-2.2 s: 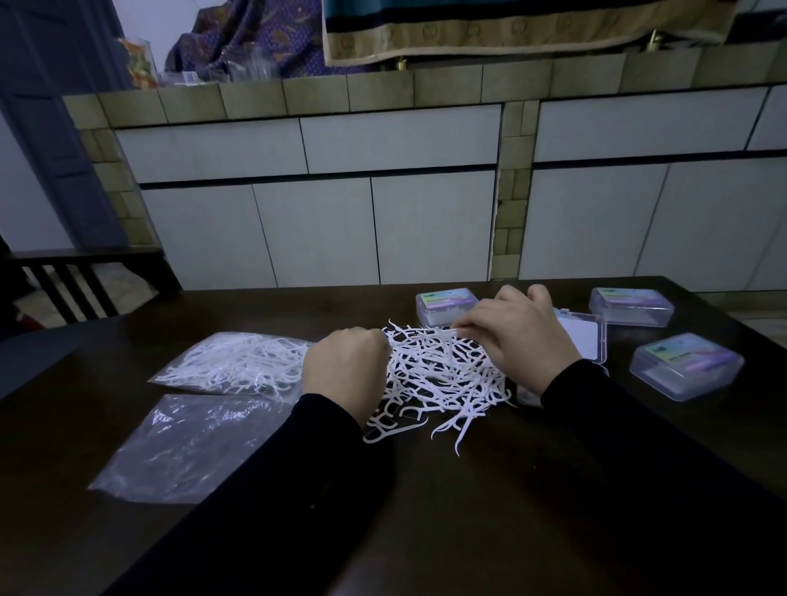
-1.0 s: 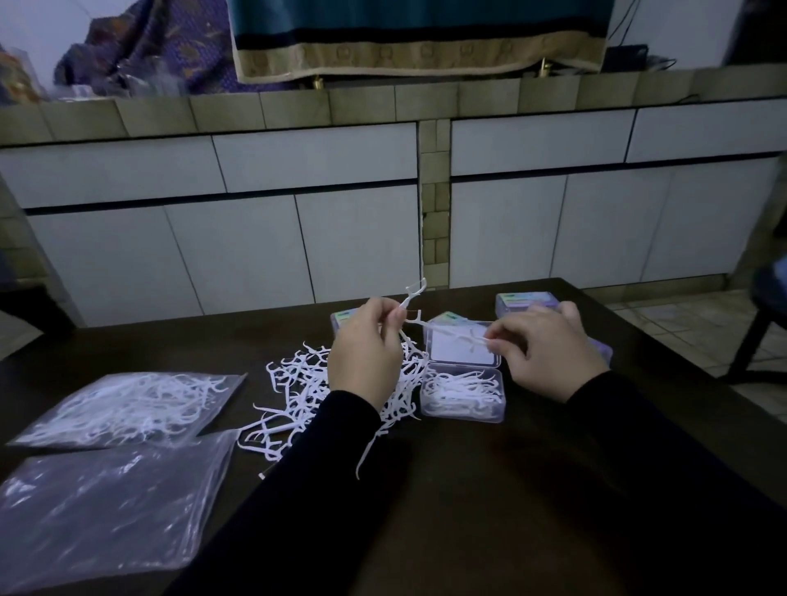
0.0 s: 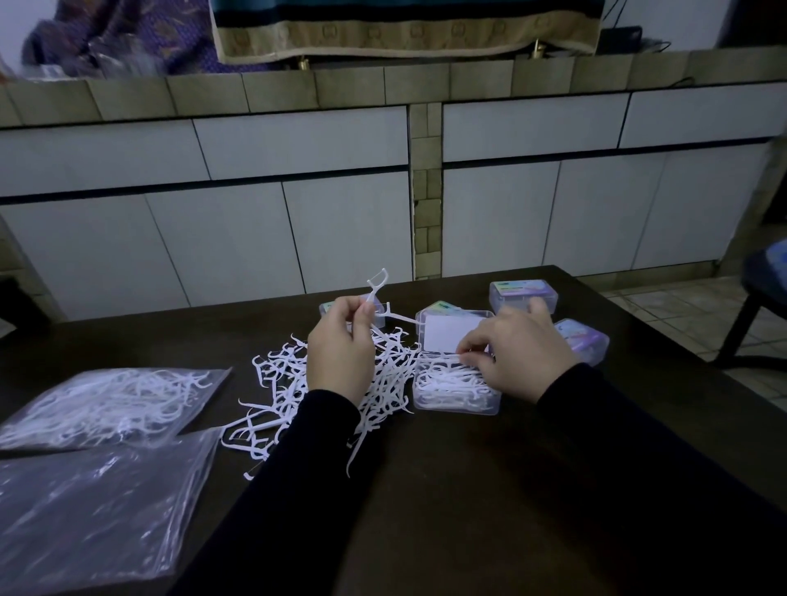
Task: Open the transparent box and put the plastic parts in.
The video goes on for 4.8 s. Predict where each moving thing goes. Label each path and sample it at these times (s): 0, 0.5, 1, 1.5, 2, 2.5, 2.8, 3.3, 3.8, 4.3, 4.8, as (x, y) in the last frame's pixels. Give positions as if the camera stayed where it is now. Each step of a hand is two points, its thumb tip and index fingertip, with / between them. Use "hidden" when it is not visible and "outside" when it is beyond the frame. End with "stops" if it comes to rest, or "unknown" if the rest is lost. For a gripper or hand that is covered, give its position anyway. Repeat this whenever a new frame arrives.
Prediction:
small bunch of white floss picks: (379, 300) (380, 300) (384, 301) (416, 305) (445, 340) (451, 364) (464, 364) hidden hidden hidden hidden
white plastic floss pick: (445, 356) (448, 359) (436, 364) (465, 367) hidden hidden hidden hidden hidden hidden hidden
left hand: (365, 300)/(373, 306) (366, 299)/(374, 305) (371, 301)/(378, 304) (408, 305)/(414, 313) (447, 333)/(447, 338) (440, 354)/(444, 351) (464, 353)/(464, 339) (494, 366)/(492, 356) (448, 356)/(451, 345) (439, 356)/(445, 353) (440, 354)/(443, 350)
right hand: (454, 344)/(450, 338) (462, 341)/(462, 338) (437, 350)/(433, 347) (461, 371)/(479, 345) (473, 398)/(478, 343) stops

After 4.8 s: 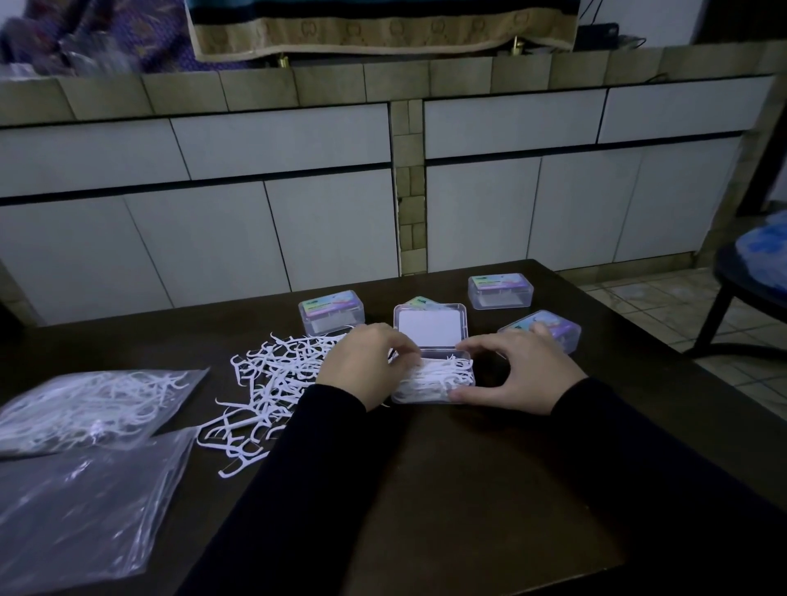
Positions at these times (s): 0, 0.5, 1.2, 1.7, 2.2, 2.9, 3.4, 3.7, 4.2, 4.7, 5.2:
small bunch of white floss picks: hidden hidden hidden hidden hidden hidden hidden hidden (301, 363) (323, 326) (407, 312)
small bunch of white floss picks: hidden hidden hidden hidden hidden hidden hidden hidden (335, 335) (404, 307) (434, 357)
left hand: (415, 348)/(419, 344) (393, 325)/(397, 323) (451, 364)/(453, 350) (446, 363)/(454, 350) (418, 351)/(430, 351) (311, 415)/(307, 394) (320, 390)/(317, 387) (313, 386)/(312, 378) (294, 356)/(291, 360) (316, 334)/(311, 342) (392, 319)/(391, 328)
right hand: (448, 384)/(455, 332) (448, 388)/(456, 333) (450, 384)/(453, 334) (455, 389)/(459, 336) (442, 394)/(455, 332) (368, 378)/(332, 354) (360, 364)/(328, 357) (334, 357)/(318, 352) (354, 334)/(343, 331) (426, 294)/(414, 294) (450, 337)/(441, 333)

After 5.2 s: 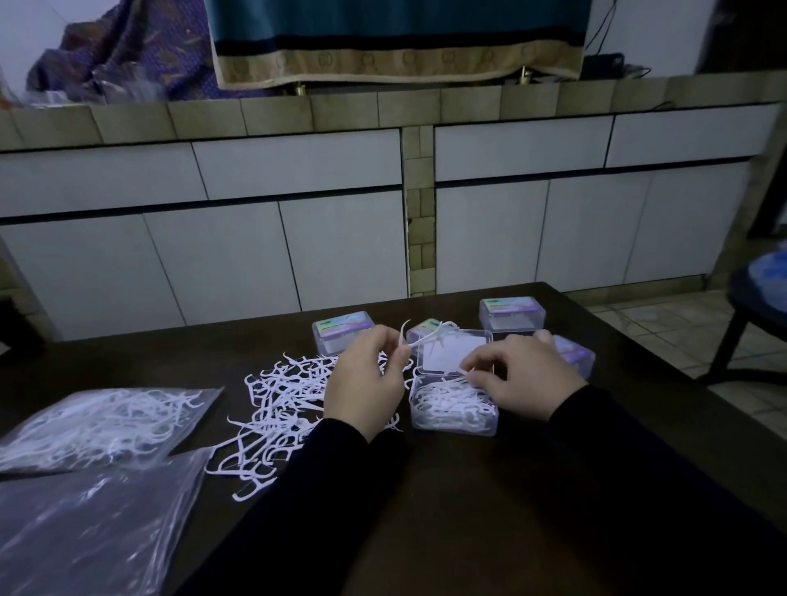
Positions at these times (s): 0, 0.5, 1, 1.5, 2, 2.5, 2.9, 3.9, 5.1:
small bunch of white floss picks: (421, 337) (408, 338) (425, 368) (440, 385) (458, 390) (458, 392) (458, 392) hidden hidden
white plastic floss pick: hidden hidden hidden hidden hidden hidden hidden (532, 420) (426, 388)
left hand: (406, 343)/(405, 353) (390, 345)/(393, 357) (403, 366)/(403, 373) (423, 384)/(428, 366) (451, 378)/(449, 375) (429, 386)/(431, 383) (427, 377)/(432, 379) (456, 421)/(446, 358) (446, 423)/(423, 369)
right hand: (463, 362)/(454, 357) (448, 360)/(450, 359) (467, 419)/(474, 352) (475, 420)/(477, 360) (477, 422)/(478, 363) (477, 421)/(479, 364) (477, 420)/(479, 362) (524, 383)/(504, 374) (416, 367)/(408, 364)

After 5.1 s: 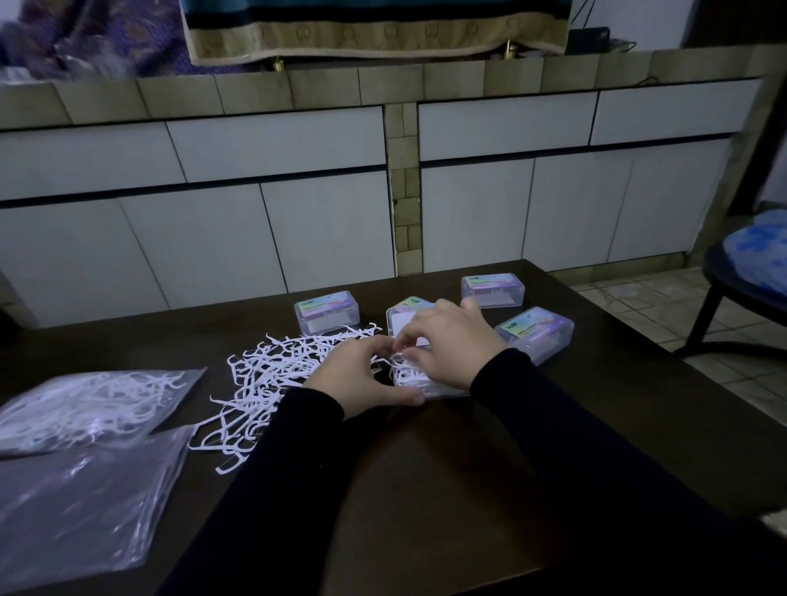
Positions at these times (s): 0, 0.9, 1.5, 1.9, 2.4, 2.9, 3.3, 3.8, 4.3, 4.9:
white plastic floss pick: (406, 361) hidden hidden (455, 398) (458, 432) (456, 422) (414, 359) hidden hidden hidden
left hand: (424, 394)/(404, 344) (426, 392)/(407, 341) (425, 393)/(407, 342) (426, 393)/(407, 341) (425, 393)/(406, 342) (424, 391)/(405, 342) (423, 395)/(405, 341) (424, 393)/(407, 343) (422, 391)/(404, 303) (444, 378)/(437, 365)
right hand: (395, 341)/(388, 339) (440, 339)/(442, 322) (436, 360)/(441, 332) (437, 359)/(437, 333) (441, 419)/(457, 412) (443, 415)/(458, 412) (414, 349)/(412, 352) (436, 364)/(453, 325) (439, 387)/(455, 317) (443, 384)/(454, 330)

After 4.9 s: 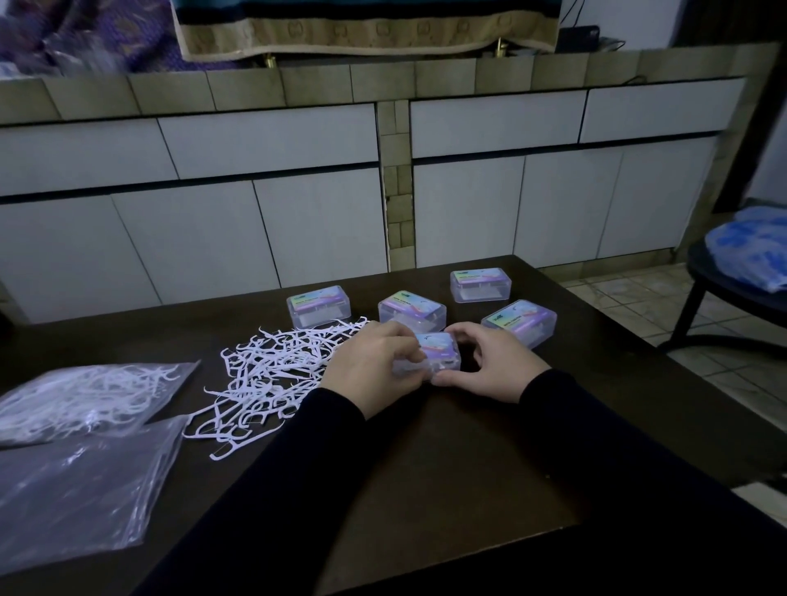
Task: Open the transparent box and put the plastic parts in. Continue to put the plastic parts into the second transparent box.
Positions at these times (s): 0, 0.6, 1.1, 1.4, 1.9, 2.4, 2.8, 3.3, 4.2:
transparent plastic box with pastel label: (422, 354) (419, 354) (397, 318) stops
left hand: (430, 367)/(424, 355) (410, 358)/(415, 346) (304, 307)/(307, 292) (308, 304)/(309, 297) (323, 328)/(319, 297) (332, 300)/(316, 311) (291, 285)/(285, 289) (279, 296)/(280, 300) (276, 357)/(297, 338)
right hand: (430, 374)/(441, 322) (406, 359)/(423, 311) (319, 308)/(326, 291) (329, 316)/(340, 291) (315, 332)/(335, 295) (319, 333)/(326, 304) (318, 323)/(339, 295) (327, 312)/(347, 289) (325, 344)/(338, 332)

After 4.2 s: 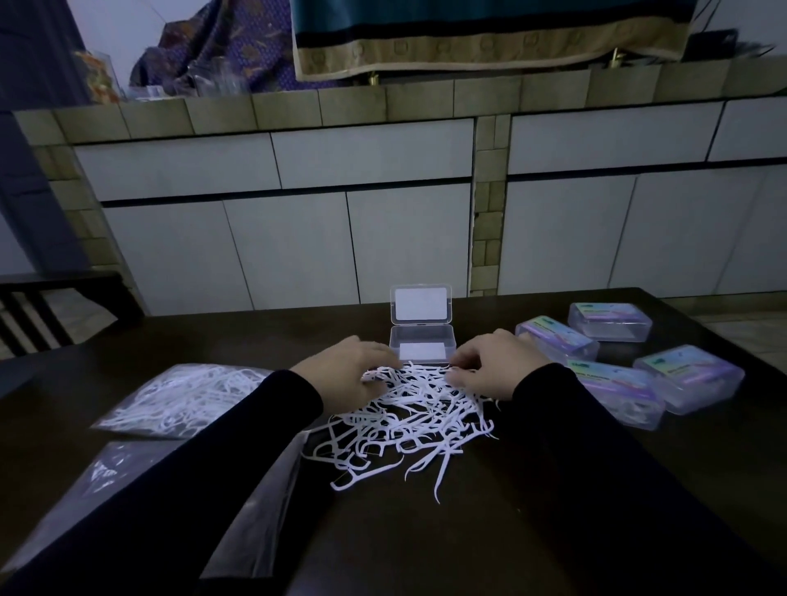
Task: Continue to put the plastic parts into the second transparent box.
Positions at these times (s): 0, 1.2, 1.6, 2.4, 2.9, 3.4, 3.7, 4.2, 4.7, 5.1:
white plastic floss pick: hidden (408, 360) (405, 332) (420, 292) (422, 337) hidden hidden hidden hidden hidden
small bunch of white floss picks: hidden (447, 355) (451, 329) (462, 295) (437, 302) (433, 307) (434, 307) (428, 340) (435, 350) (429, 351)
left hand: (389, 380)/(408, 361) (390, 352)/(394, 352) (379, 331)/(379, 334) (396, 297)/(396, 303) (405, 341)/(404, 337) (423, 333)/(421, 332) (423, 338)/(418, 318) (423, 356)/(407, 317) stops
right hand: (438, 372)/(448, 359) (452, 354)/(459, 351) (459, 324)/(462, 326) (465, 290)/(467, 292) (444, 303)/(446, 296) (444, 308)/(443, 305) (446, 307)/(445, 304) (431, 331)/(431, 322) (438, 326)/(438, 319) (436, 339)/(433, 336)

